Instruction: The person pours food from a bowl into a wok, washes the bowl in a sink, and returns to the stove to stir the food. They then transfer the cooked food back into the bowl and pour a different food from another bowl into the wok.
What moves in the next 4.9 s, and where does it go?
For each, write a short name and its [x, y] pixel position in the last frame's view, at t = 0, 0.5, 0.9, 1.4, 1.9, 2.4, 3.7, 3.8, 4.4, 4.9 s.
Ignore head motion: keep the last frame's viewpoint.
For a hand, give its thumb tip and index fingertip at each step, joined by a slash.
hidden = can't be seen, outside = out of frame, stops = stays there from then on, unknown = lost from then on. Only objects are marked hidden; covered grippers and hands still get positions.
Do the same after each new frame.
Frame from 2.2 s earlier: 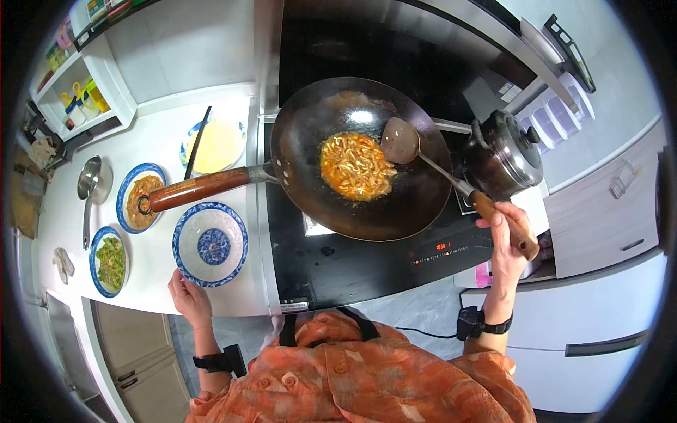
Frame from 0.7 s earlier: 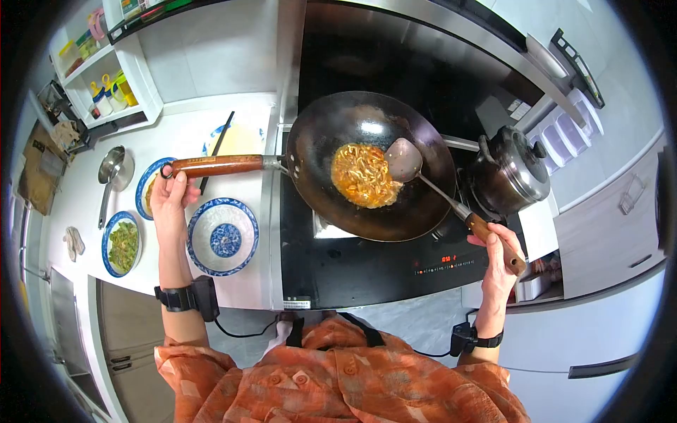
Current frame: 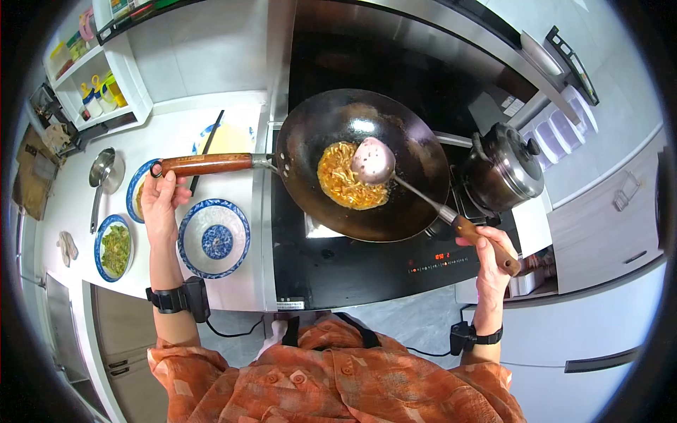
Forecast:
metal spatula with wooden handle: [435, 205] [443, 195] [428, 206] [441, 200] [435, 200] [439, 204] [443, 195] [437, 194] [436, 193] [447, 183]
left hand: [170, 173]/[170, 165] [170, 179]/[167, 169] [174, 193]/[165, 179] [167, 203]/[154, 186] [180, 270]/[168, 259] [191, 273]/[180, 261] stops
right hand: [480, 240]/[480, 231] [484, 234]/[485, 224] [484, 242]/[481, 232] [488, 238]/[489, 228] [492, 244]/[491, 233] [487, 235]/[486, 226] [491, 231]/[491, 221] [487, 228]/[486, 218] [482, 220]/[482, 210] [485, 212]/[486, 202]

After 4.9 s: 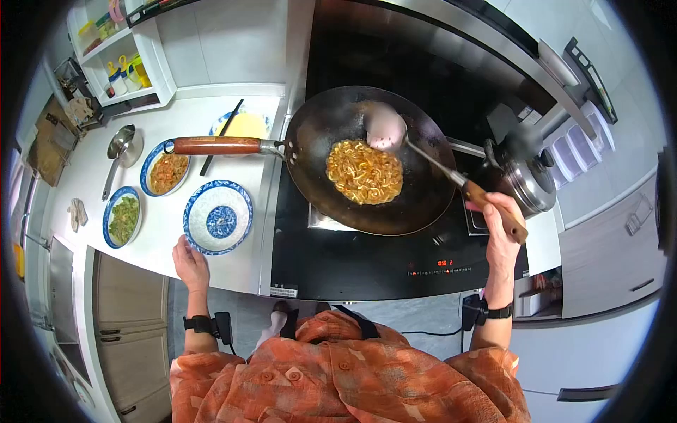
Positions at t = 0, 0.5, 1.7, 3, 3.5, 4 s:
metal spatula with wooden handle: [444, 169] [421, 184] [416, 147] [438, 132] [448, 116] [408, 138]
left hand: [192, 250]/[184, 237] [192, 250]/[185, 237] [169, 169]/[161, 150] [176, 162]/[164, 140] [179, 155]/[164, 134] [175, 155]/[164, 132]
right hand: [482, 200]/[484, 190] [468, 224]/[463, 213] [478, 142]/[474, 126] [499, 106]/[497, 108] [498, 93]/[493, 96] [473, 123]/[473, 120]

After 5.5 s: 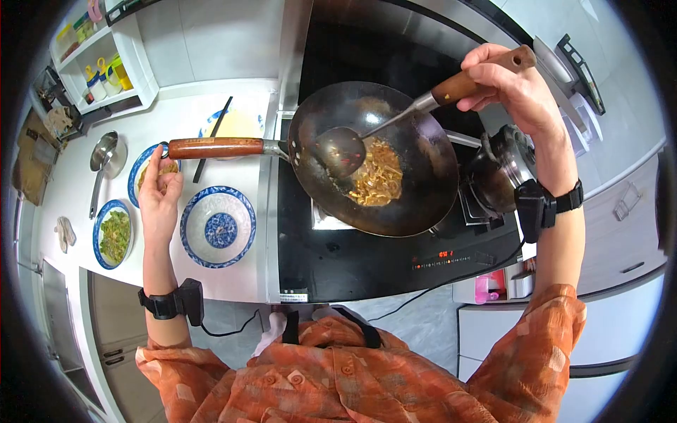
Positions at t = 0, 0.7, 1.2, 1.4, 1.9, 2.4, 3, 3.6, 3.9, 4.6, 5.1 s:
metal spatula with wooden handle: [421, 106] [489, 129] [462, 113] [448, 122] [455, 134] [455, 127] [409, 120] [402, 90] [409, 92] [401, 114] [428, 135]
black wok with wooden handle: [373, 159] [373, 158] [373, 159] [372, 158] [367, 157] [367, 157] [367, 157] [367, 157] [362, 156] stops
left hand: [178, 175]/[161, 148] [176, 178]/[159, 150] [178, 178]/[162, 149] [178, 180]/[161, 151] [169, 231]/[153, 205] [186, 253]/[178, 241] [197, 249]/[196, 231] [170, 144]/[176, 144] [163, 130]/[174, 133] [166, 121]/[171, 117] [166, 120]/[172, 116]
right hand: [469, 73]/[461, 72] [534, 90]/[530, 93] [503, 95]/[499, 97] [502, 107]/[497, 104] [507, 132]/[504, 128] [501, 133]/[500, 132] [467, 132]/[466, 120] [450, 51]/[447, 56] [453, 59]/[450, 62] [450, 104]/[448, 91] [484, 145]/[471, 126]

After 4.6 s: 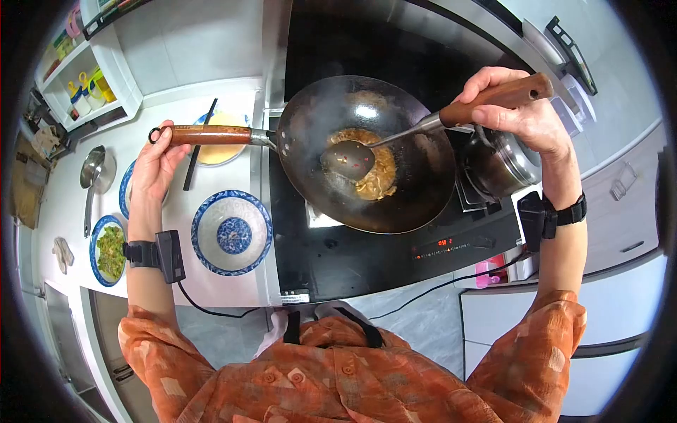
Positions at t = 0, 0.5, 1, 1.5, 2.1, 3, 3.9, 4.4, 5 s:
metal spatula with wooden handle: [428, 124] [454, 144] [466, 133] [459, 126] [438, 105] [439, 130] [448, 169] [476, 159] [479, 154]
left hand: [166, 130]/[171, 125] [167, 129]/[172, 124] [163, 137]/[165, 133] [161, 141]/[153, 130] [157, 158]/[145, 144] [204, 251]/[205, 243] [214, 258]/[216, 247] stops
right hand: [475, 117]/[471, 103] [503, 155]/[493, 137] [522, 115]/[515, 115] [509, 102]/[502, 103] [490, 87]/[485, 87] [489, 134]/[487, 126] [504, 178]/[495, 173] [530, 163]/[524, 161] [533, 146]/[526, 147]

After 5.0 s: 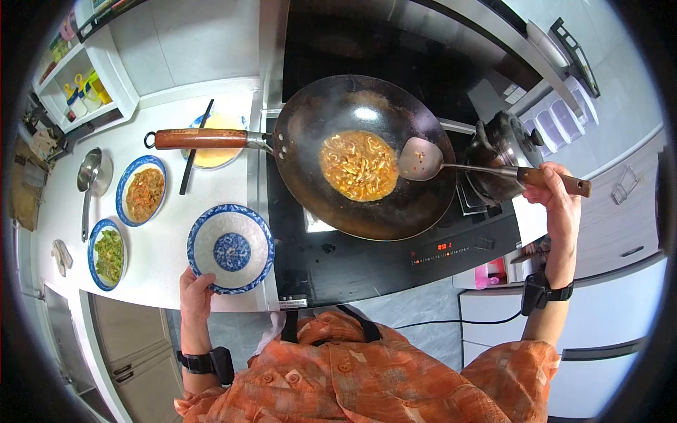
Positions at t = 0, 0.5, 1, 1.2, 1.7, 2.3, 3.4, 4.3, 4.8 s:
metal spatula with wooden handle: [493, 171] [492, 165] [491, 164] [493, 168] [433, 196] [428, 195] [474, 187] [452, 157] [435, 173]
large blue and white bowl: [231, 250] [232, 250] [233, 251] [234, 252] [232, 249] [257, 205] [329, 143] [231, 235] [229, 252]
left hand: [212, 276]/[212, 259] [211, 276]/[211, 260] [213, 276]/[213, 260] [213, 277]/[213, 261] [205, 280]/[205, 256] [213, 238]/[219, 219] [301, 157]/[303, 151] [205, 269]/[207, 249] [212, 279]/[210, 261]
right hand: [550, 167]/[542, 166] [549, 155]/[540, 155] [550, 145]/[541, 148] [551, 145]/[544, 147] [493, 208]/[476, 203] [495, 222]/[481, 213] [546, 270]/[543, 243] [511, 164]/[502, 155] [500, 208]/[493, 196]

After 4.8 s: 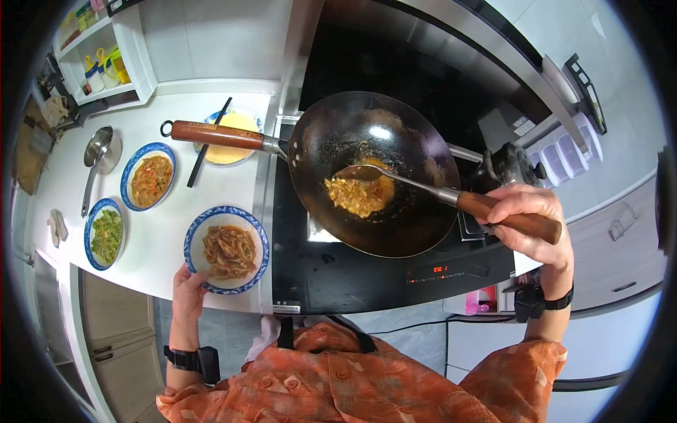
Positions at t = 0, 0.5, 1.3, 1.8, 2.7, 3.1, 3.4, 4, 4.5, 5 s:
metal spatula with wooden handle: [440, 194] [456, 188] [461, 156] [491, 159] [428, 204] [460, 193] [475, 171] [493, 181] [458, 201] [455, 134]
large blue and white bowl: [226, 250] [222, 247] [222, 247] [222, 247] [223, 244] [252, 213] [302, 171] [302, 160] [230, 216] [232, 246]
left hand: [206, 273]/[206, 255] [211, 302]/[215, 303] [353, 304]/[364, 310] [342, 327]/[338, 329] [208, 277]/[211, 263] [213, 251]/[222, 235] [267, 196]/[275, 188] [270, 192]/[276, 179] [199, 260]/[207, 242] [207, 284]/[213, 269]
right hand: [501, 233]/[494, 221] [522, 211]/[518, 192] [512, 177]/[511, 164] [545, 155]/[537, 150] [488, 225]/[478, 220] [528, 224]/[516, 216] [563, 215]/[549, 204] [546, 227]/[546, 214] [504, 226]/[504, 218] [501, 110]/[490, 103]

